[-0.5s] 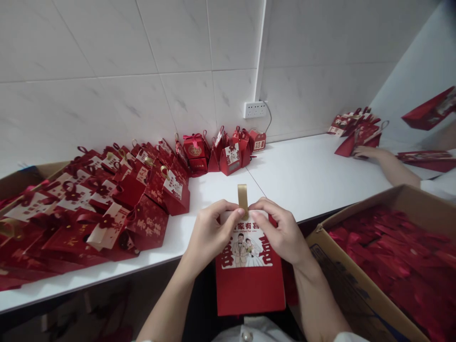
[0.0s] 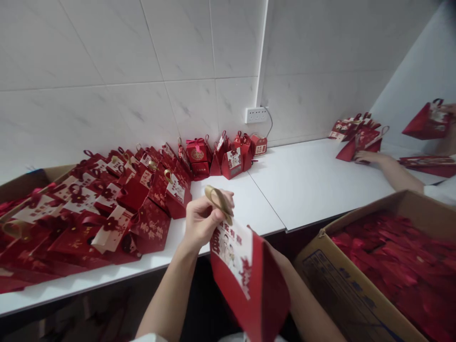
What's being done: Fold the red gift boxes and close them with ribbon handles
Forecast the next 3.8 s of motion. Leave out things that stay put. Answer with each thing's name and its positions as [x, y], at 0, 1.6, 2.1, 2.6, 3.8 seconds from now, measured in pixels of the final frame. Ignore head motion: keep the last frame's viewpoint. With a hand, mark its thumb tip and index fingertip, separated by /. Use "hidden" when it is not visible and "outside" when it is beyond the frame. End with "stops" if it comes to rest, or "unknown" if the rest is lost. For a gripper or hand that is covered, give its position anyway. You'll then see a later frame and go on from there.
red gift box with wedding couple card and gold handle: [246, 276] [288, 256] [294, 264] hidden [272, 217]
left hand: [221, 212]/[224, 215] [240, 200]/[242, 194] [247, 203]/[245, 200] [232, 198]/[236, 180] [295, 248]/[255, 194]

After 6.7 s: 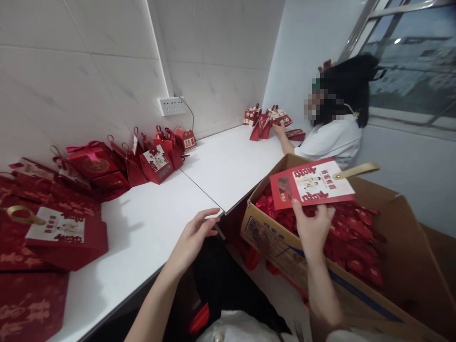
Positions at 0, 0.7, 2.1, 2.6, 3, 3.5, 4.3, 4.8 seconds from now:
red gift box with wedding couple card and gold handle: [66, 237] [66, 237] [66, 237] [73, 245] [143, 334] outside outside outside

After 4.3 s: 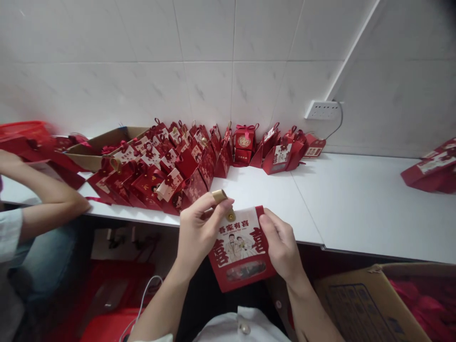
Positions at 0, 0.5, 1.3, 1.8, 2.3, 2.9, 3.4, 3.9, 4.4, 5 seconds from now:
red gift box with wedding couple card and gold handle: [241, 249] [255, 249] [251, 265] [256, 268] [252, 255] [255, 259] [260, 271] [258, 257] [262, 261] [261, 263]
left hand: [232, 201]/[234, 207] [244, 195]/[246, 200] [247, 196]/[232, 205] [253, 190]/[241, 198] [256, 201]/[253, 215] [259, 202]/[256, 217] [265, 206]/[257, 225] [261, 205]/[259, 220] [260, 202]/[259, 215] [258, 215]/[253, 223]
right hand: [259, 214]/[253, 229] [296, 218]/[278, 208] [264, 233]/[252, 217] [273, 231]/[262, 213] [263, 222]/[265, 210] [263, 219]/[257, 212] [273, 218]/[257, 220] [266, 215]/[266, 213] [264, 212]/[264, 212] [263, 212]/[261, 214]

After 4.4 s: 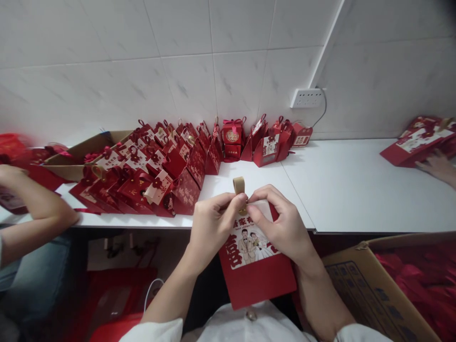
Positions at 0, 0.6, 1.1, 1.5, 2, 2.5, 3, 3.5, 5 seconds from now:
red gift box with wedding couple card and gold handle: [255, 253] [255, 255] [249, 244] [264, 209] [265, 207] [276, 209] [299, 242] outside hidden
left hand: [244, 197]/[246, 209] [244, 210]/[242, 218] [233, 193]/[235, 198] [249, 220]/[245, 195] [258, 228]/[250, 194] [251, 232]/[242, 199] [257, 253]/[259, 230] outside/[341, 319] [344, 284]/[354, 291]
right hand: [249, 206]/[249, 205] [249, 206]/[248, 207] [263, 238]/[254, 218] [279, 197]/[264, 195] [277, 201]/[263, 201] unknown

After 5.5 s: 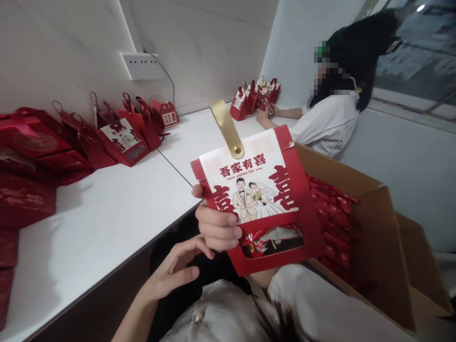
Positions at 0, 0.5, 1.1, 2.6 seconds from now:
red gift box with wedding couple card and gold handle: hidden [176, 250] [163, 243] [166, 250]
left hand: [198, 273]/[212, 258] [95, 229]/[140, 217] [133, 175]/[141, 190] [118, 175]/[130, 192]

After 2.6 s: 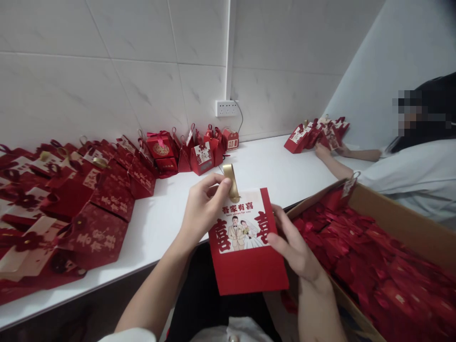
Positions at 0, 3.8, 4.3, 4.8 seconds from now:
dark red floral gift box with gold characters: [98, 237] [98, 237] [98, 237] [145, 252]
left hand: [231, 179]/[231, 192] [226, 230]/[231, 231] [148, 229]/[130, 230] [73, 263]/[89, 257]

